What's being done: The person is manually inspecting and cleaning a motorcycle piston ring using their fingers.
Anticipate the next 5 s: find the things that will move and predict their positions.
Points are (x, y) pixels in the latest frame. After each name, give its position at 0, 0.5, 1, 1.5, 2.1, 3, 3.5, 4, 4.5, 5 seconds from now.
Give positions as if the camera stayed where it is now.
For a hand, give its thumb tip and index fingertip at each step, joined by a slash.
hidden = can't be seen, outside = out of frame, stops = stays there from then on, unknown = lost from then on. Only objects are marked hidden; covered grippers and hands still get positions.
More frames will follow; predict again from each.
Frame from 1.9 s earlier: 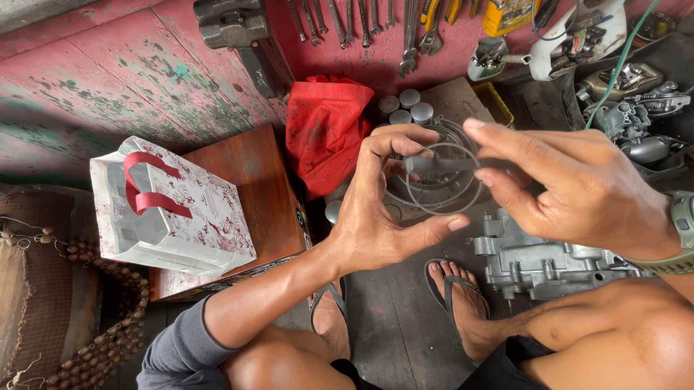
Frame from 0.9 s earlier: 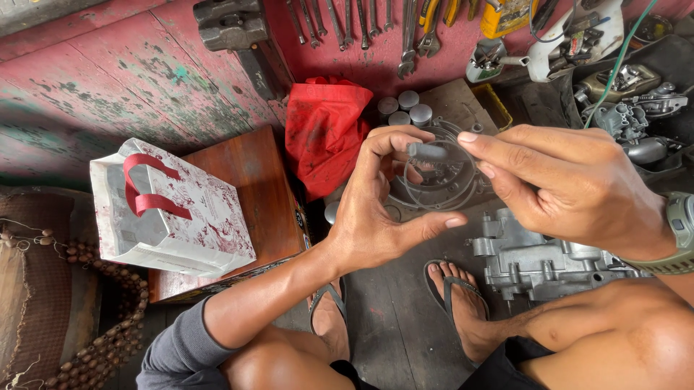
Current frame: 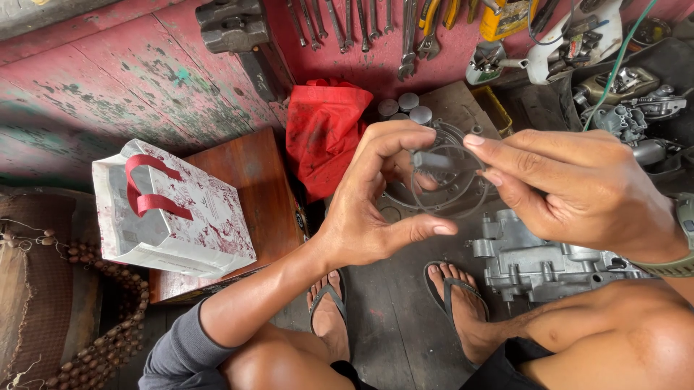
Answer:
thin metal piston ring: (449, 180) (445, 180) (441, 178) (436, 175) (432, 172) (425, 167) (436, 163) (453, 168) (447, 173) (445, 172)
flat gray metal file: (449, 165) (447, 173) (446, 163) (439, 171) (434, 170) (428, 176) (439, 170) (442, 178) (443, 188) (441, 180)
left hand: (449, 232)/(428, 138) (455, 230)/(427, 142) (456, 222)/(420, 141) (455, 217)/(406, 144) (455, 216)/(402, 142) (450, 206)/(395, 138) (444, 211)/(408, 129) (451, 224)/(442, 137) (447, 226)/(432, 133) (455, 222)/(423, 139)
right hand: (499, 167)/(470, 142) (489, 173)/(465, 140) (492, 165)/(466, 134) (481, 173)/(462, 143) (477, 179)/(468, 166) (479, 192)/(453, 176) (490, 180)/(473, 171) (487, 186)/(482, 181) (486, 194)/(488, 181) (487, 182)/(480, 144)

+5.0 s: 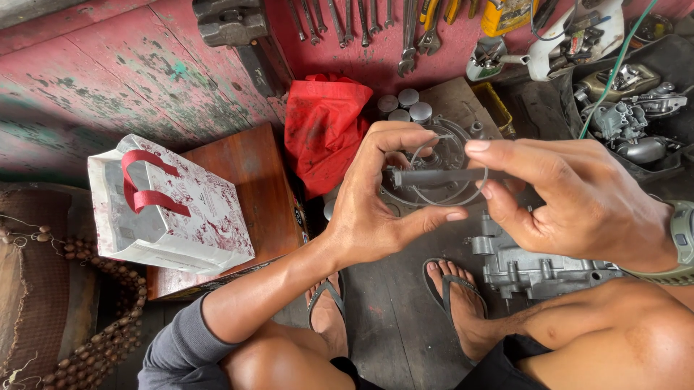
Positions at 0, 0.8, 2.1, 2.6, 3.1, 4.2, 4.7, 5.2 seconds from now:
flat gray metal file: (445, 177) (439, 170) (441, 173) (444, 175) (450, 164) (447, 159) (444, 162) (441, 167)
left hand: (459, 220)/(427, 135) (457, 206)/(407, 137) (451, 218)/(429, 119) (451, 217)/(437, 121) (455, 219)/(427, 136) (455, 208)/(415, 136) (457, 212)/(416, 139) (456, 214)/(415, 141)
right hand: (491, 179)/(485, 141) (485, 172)/(472, 143) (495, 184)/(478, 175) (500, 187)/(483, 179) (497, 163)/(490, 137) (494, 162)/(493, 131) (493, 168)/(487, 135) (490, 171)/(479, 140)

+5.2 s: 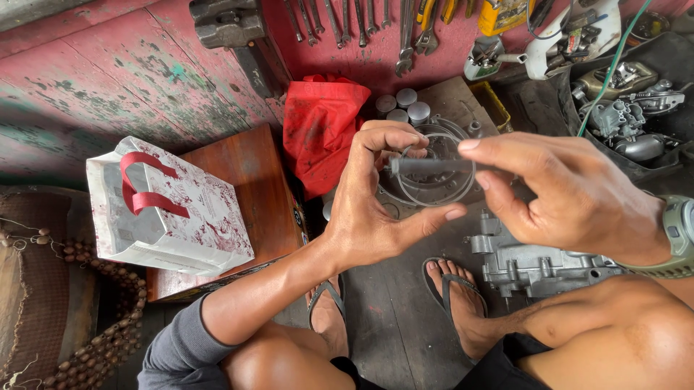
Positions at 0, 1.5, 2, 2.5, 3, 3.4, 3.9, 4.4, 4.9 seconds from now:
right hand: (486, 169)/(475, 138) (492, 164)/(491, 130) (491, 162)/(491, 126) (485, 172)/(477, 133) (487, 181)/(470, 133) (484, 164)/(492, 102) (484, 174)/(480, 108) (485, 169)/(470, 144) (482, 165)/(470, 149)

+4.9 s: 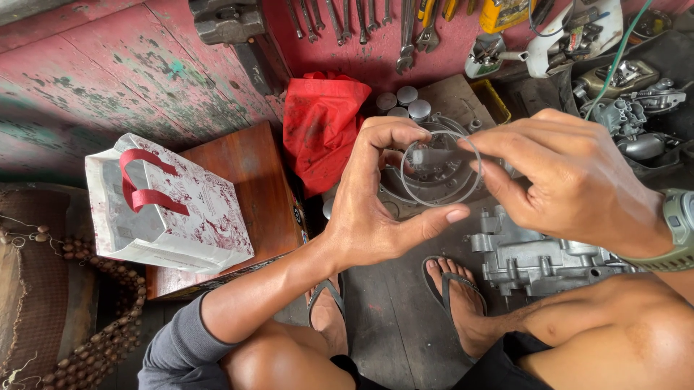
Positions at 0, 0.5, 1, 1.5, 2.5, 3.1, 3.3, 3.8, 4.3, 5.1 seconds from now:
thin metal piston ring: (440, 168) (450, 167) (450, 165) (454, 161) (447, 161) (445, 162) (444, 162) (440, 164) (434, 166) (431, 164)
left hand: (458, 212)/(419, 135) (462, 213)/(429, 130) (461, 212)/(432, 129) (461, 208)/(435, 123) (457, 203)/(431, 118) (458, 205)/(433, 119) (456, 202)/(431, 117) (453, 203)/(434, 124) stops

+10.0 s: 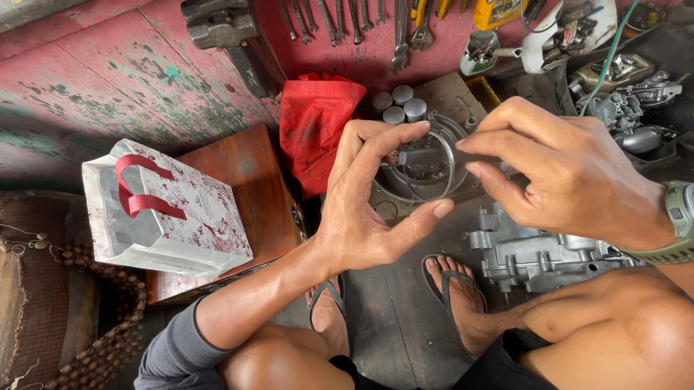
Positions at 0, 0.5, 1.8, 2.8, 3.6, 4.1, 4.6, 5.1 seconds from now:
right hand: (482, 163)/(471, 150) (481, 165)/(467, 151) (480, 174)/(469, 159) (481, 166)/(471, 153) (480, 173)/(467, 159) (478, 179)/(468, 161) (481, 171)/(468, 157) (481, 172)/(468, 157)

